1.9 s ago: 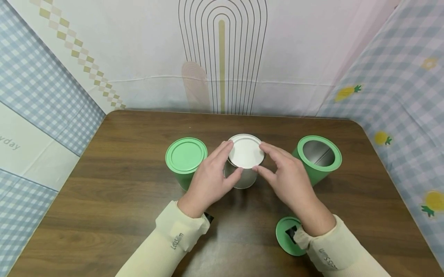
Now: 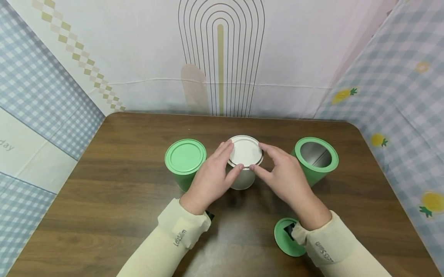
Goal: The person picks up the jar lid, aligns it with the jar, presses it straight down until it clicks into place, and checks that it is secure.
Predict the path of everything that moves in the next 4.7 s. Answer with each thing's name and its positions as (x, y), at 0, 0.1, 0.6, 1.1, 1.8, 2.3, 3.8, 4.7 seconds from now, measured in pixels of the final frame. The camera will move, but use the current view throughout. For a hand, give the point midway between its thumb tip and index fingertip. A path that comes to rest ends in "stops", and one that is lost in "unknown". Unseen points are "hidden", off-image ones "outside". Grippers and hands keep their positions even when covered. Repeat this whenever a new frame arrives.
right hand: (257, 154) (257, 155) (257, 154) (256, 153) (253, 154) (254, 154) (264, 171) (272, 186)

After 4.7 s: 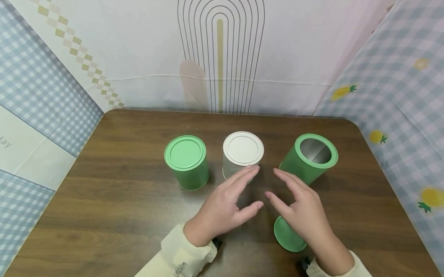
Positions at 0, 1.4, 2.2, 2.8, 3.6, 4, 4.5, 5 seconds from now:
left hand: (260, 186) (274, 201) (282, 210) (284, 219) (279, 226) (278, 229) stops
right hand: (272, 182) (284, 204) (286, 214) (288, 221) (294, 228) (293, 233) (296, 236) (299, 234)

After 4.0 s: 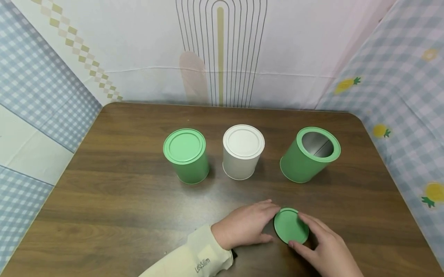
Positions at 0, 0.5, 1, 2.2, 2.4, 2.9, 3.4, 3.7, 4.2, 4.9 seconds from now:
green round jar lid: (291, 226) (292, 226) (291, 225) (289, 222) (289, 222) (288, 220) (289, 217) (288, 216) stops
left hand: (279, 225) (278, 226) (278, 226) (278, 224) (278, 224) (277, 218) (278, 214) stops
right hand: (294, 228) (297, 232) (299, 229) (299, 224) (299, 224) (299, 223) (299, 220) stops

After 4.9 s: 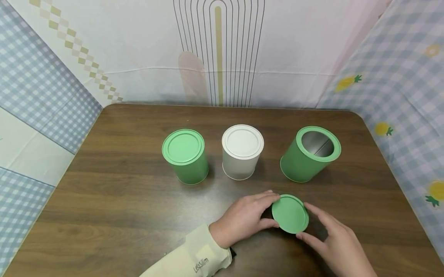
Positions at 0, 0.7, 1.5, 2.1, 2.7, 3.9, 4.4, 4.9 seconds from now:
green round jar lid: (290, 214) (291, 212) (291, 210) (294, 208) (297, 203) (303, 196) (305, 193) (306, 192)
right hand: (301, 218) (304, 217) (304, 215) (306, 214) (310, 210) (316, 205) (319, 203) (320, 200)

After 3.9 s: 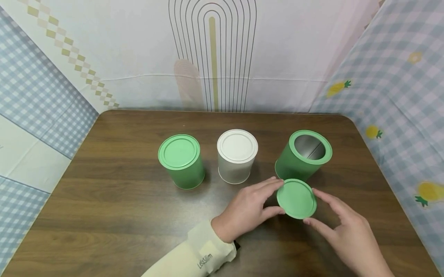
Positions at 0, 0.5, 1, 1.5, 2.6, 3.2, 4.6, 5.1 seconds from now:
green round jar lid: (296, 199) (298, 195) (299, 194) (302, 190) (303, 184) (303, 180) (305, 171) (307, 168)
left hand: (287, 197) (288, 194) (288, 193) (292, 189) (292, 183) (292, 179) (294, 169) (297, 167)
right hand: (309, 207) (312, 204) (313, 202) (316, 199) (316, 193) (315, 189) (316, 180) (318, 178)

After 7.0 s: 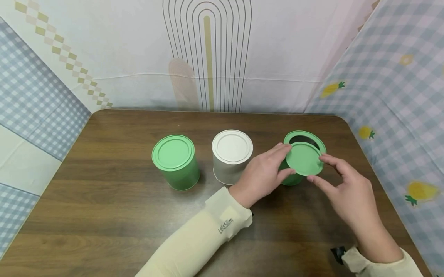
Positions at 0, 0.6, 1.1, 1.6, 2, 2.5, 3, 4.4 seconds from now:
green round jar lid: (305, 158) (305, 152) (306, 149) (306, 147) stops
left hand: (294, 159) (295, 153) (297, 149) (296, 147) (299, 147) (299, 146) (300, 144) (296, 144)
right hand: (316, 167) (316, 161) (317, 157) (317, 154) (319, 152) (320, 151) (317, 150) (311, 147)

